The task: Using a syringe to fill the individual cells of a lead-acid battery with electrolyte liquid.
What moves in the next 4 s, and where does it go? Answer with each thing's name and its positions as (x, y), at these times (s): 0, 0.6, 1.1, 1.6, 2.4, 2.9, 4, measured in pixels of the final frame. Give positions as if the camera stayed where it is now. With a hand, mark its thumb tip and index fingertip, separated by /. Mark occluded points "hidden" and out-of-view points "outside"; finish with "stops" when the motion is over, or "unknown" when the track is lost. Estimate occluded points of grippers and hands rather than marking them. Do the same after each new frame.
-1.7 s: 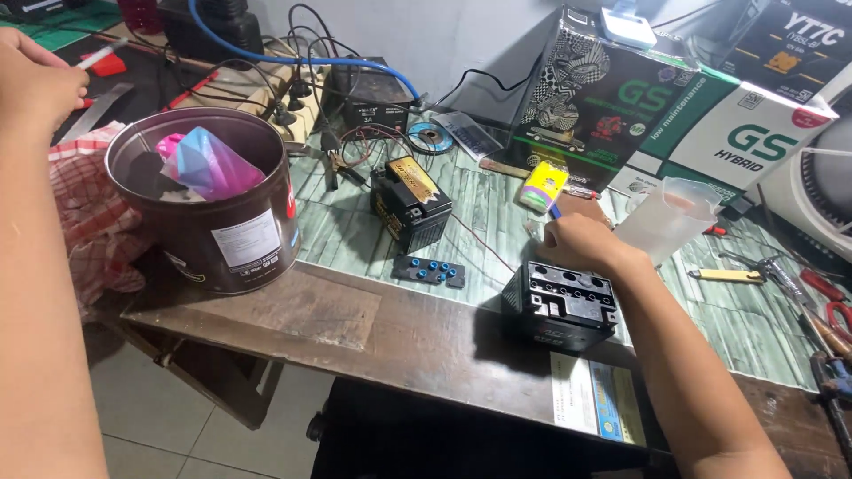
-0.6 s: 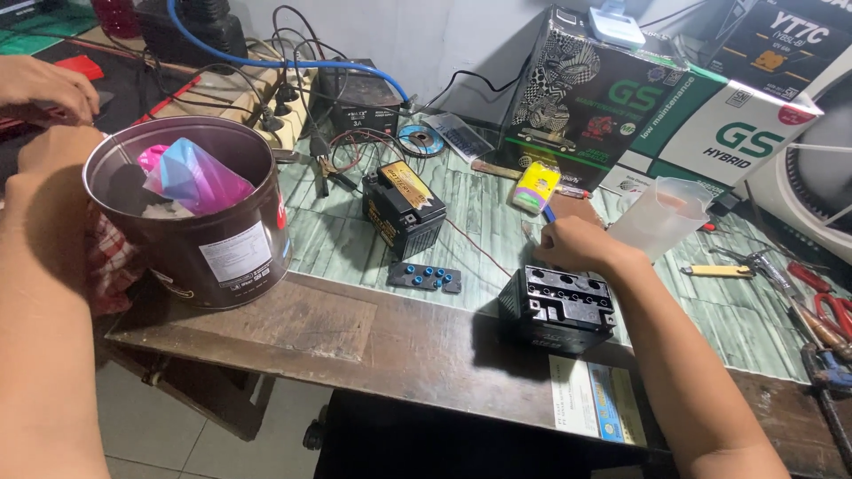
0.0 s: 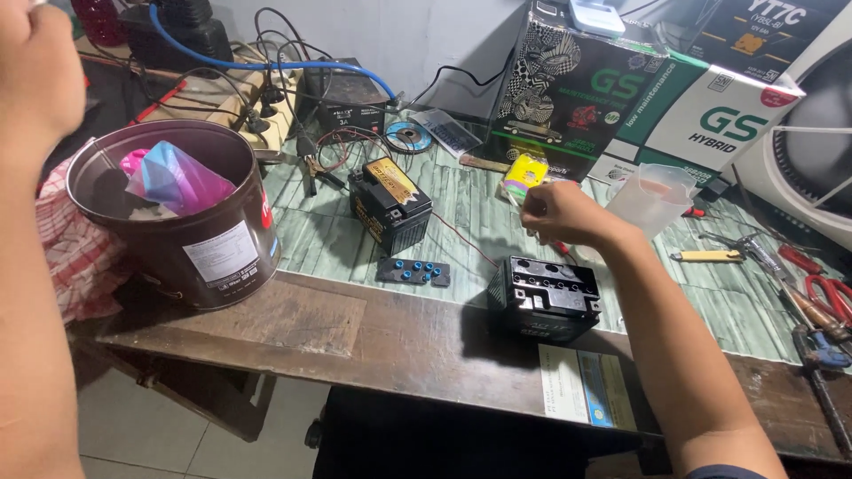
clear syringe with green tip and white plunger: (91, 22) (596, 94) (844, 116) (701, 168) (671, 177) stops
slim clear spare syringe: (516, 198) (504, 200) (494, 201) stops
left hand: (49, 37)/(40, 47) (616, 99)/(617, 127) (779, 132)/(722, 147) (724, 177)/(690, 172) (678, 181)/(675, 191) (678, 169)/(672, 190) (681, 171)/(675, 189)
right hand: (526, 221)/(533, 230) (604, 201)/(604, 164) outside (712, 154)/(707, 170) (689, 160)/(711, 192) (693, 146)/(713, 180) (691, 133)/(701, 166)

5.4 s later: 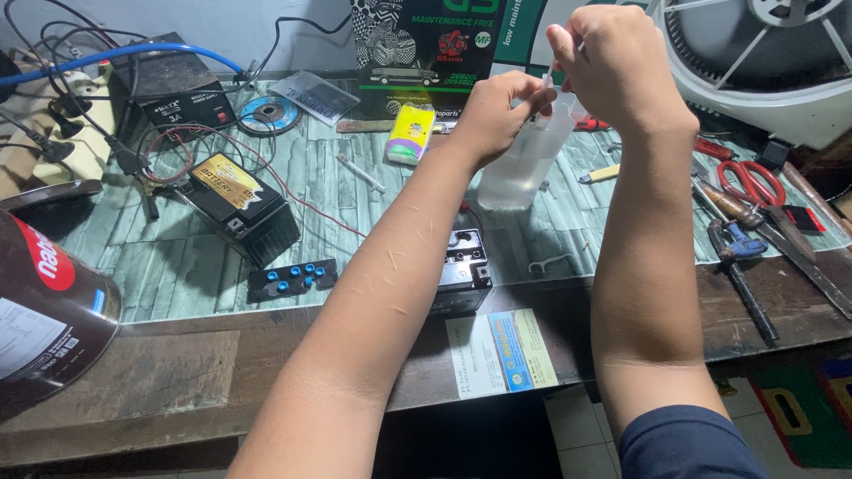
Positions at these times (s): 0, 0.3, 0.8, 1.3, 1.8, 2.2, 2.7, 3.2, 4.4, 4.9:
clear syringe with green tip and white plunger: (545, 88) (544, 88) (546, 87) (547, 83) (549, 83) (552, 80) (567, 85) (565, 70) outside (552, 127)
right hand: (554, 32)/(577, 70) (551, 27)/(573, 62) (555, 22)/(576, 60) (557, 15)/(594, 51) (563, 9)/(598, 46) (564, 3)/(597, 40) (586, 19)/(603, 65) (585, 17)/(593, 63) outside outside/(594, 69)

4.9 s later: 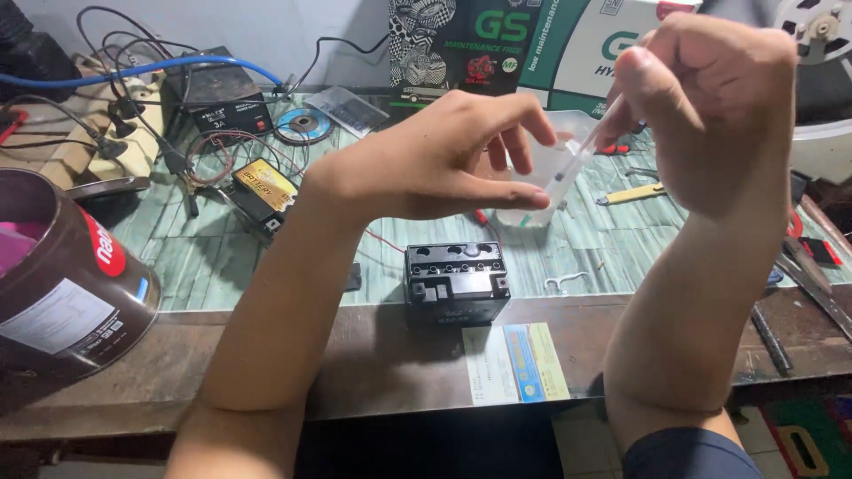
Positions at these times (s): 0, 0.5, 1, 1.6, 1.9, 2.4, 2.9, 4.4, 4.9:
clear syringe with green tip and white plunger: (572, 157) (523, 180) (517, 185) (493, 224) (493, 223) (497, 210) stops
left hand: (545, 207)/(544, 153) (516, 213)/(494, 198) (513, 211)/(492, 204) (488, 226)/(479, 213) (487, 223)/(479, 220) (482, 210)/(473, 210) (465, 211)/(432, 198) (460, 176)/(431, 158) (454, 171)/(427, 156)
right hand: (623, 45)/(613, 107) (541, 100)/(562, 143) (528, 114)/(557, 153) (507, 165)/(544, 193) (500, 183)/(535, 198) (512, 123)/(504, 208) (467, 141)/(463, 214) (474, 137)/(481, 226) (484, 139)/(499, 237)

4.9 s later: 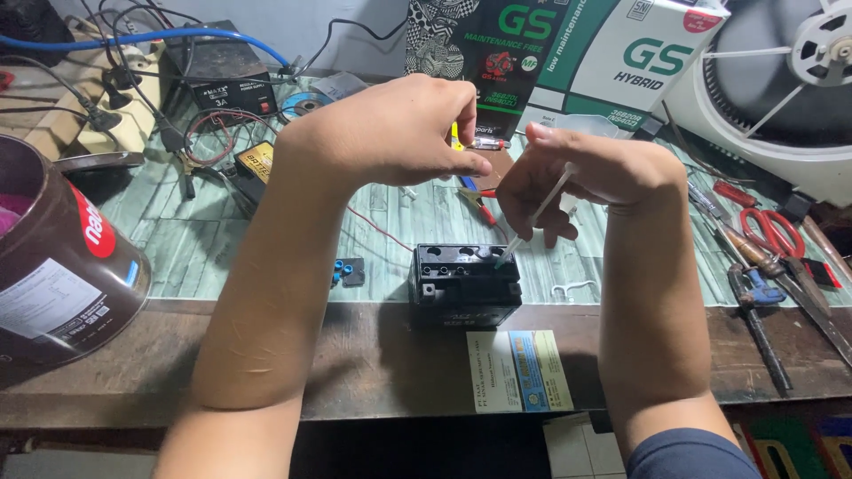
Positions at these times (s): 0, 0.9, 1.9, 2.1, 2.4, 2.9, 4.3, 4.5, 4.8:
left hand: (488, 165)/(457, 147) (486, 166)/(458, 148) (457, 172)/(461, 150) (447, 168)/(462, 149) stops
right hand: (529, 133)/(527, 238) (517, 149)/(535, 236) (503, 145)/(537, 211) (500, 154)/(535, 215) (496, 164)/(537, 214) (493, 193)/(523, 216) (514, 180)/(551, 215) (524, 178)/(558, 209) (551, 182)/(586, 209)

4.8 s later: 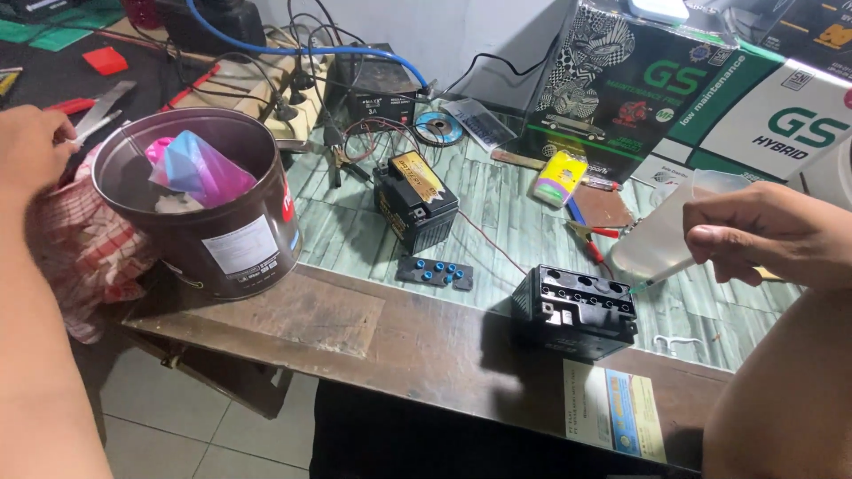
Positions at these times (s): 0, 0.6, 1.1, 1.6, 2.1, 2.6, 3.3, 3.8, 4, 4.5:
clear syringe with green tip and white plunger: (670, 270) outside outside (779, 190) (755, 188) (743, 185) (732, 196) stops
left hand: (85, 149)/(76, 140) (409, 74)/(392, 50) (840, 207)/(839, 156) (756, 203)/(759, 178) (737, 196)/(746, 178) (732, 191)/(733, 185) (727, 197)/(722, 195) (723, 198)/(728, 196) (730, 200)/(731, 196) (731, 198)/(730, 197)
right hand: (685, 238)/(716, 271) outside outside (770, 164)/(802, 195) (763, 178)/(765, 193) (749, 186)/(755, 198) (760, 192)/(755, 198) (758, 195)/(750, 203) (764, 194)/(755, 202) (754, 192)/(751, 198)

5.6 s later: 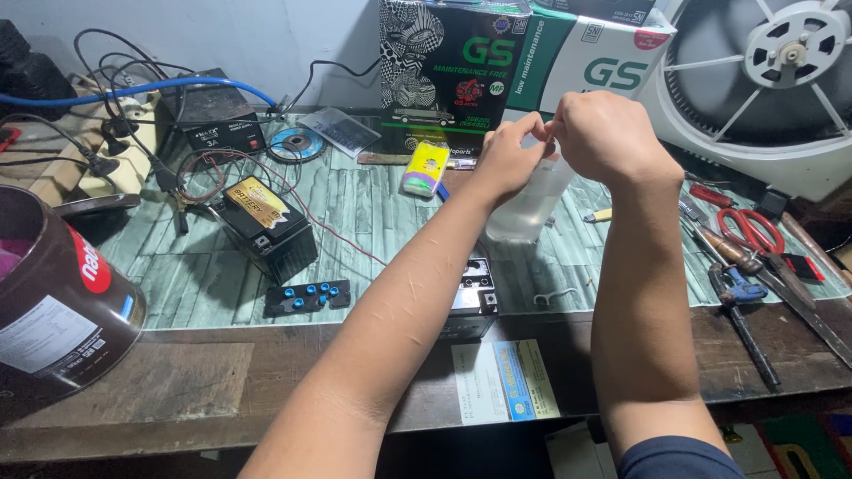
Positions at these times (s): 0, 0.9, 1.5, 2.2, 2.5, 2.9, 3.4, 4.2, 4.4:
clear syringe with green tip and white plunger: (550, 144) (551, 139) (551, 140) (553, 139) (552, 137) (550, 140) (556, 116) (537, 76) (519, 92)
left hand: (551, 142)/(551, 146) (551, 144)/(546, 152) (550, 145)/(547, 150) (551, 150)/(547, 153) (551, 151)/(545, 153) (552, 147)/(547, 151) (554, 130)/(551, 123) (542, 99)/(526, 98) (534, 104)/(504, 112)
right hand: (561, 129)/(567, 133) (557, 108)/(580, 123) (558, 105)/(583, 112) (560, 99)/(587, 110) (562, 97)/(589, 108) (559, 93)/(587, 107) (550, 85)/(578, 97) (504, 134)/(536, 119) (499, 139)/(523, 125)

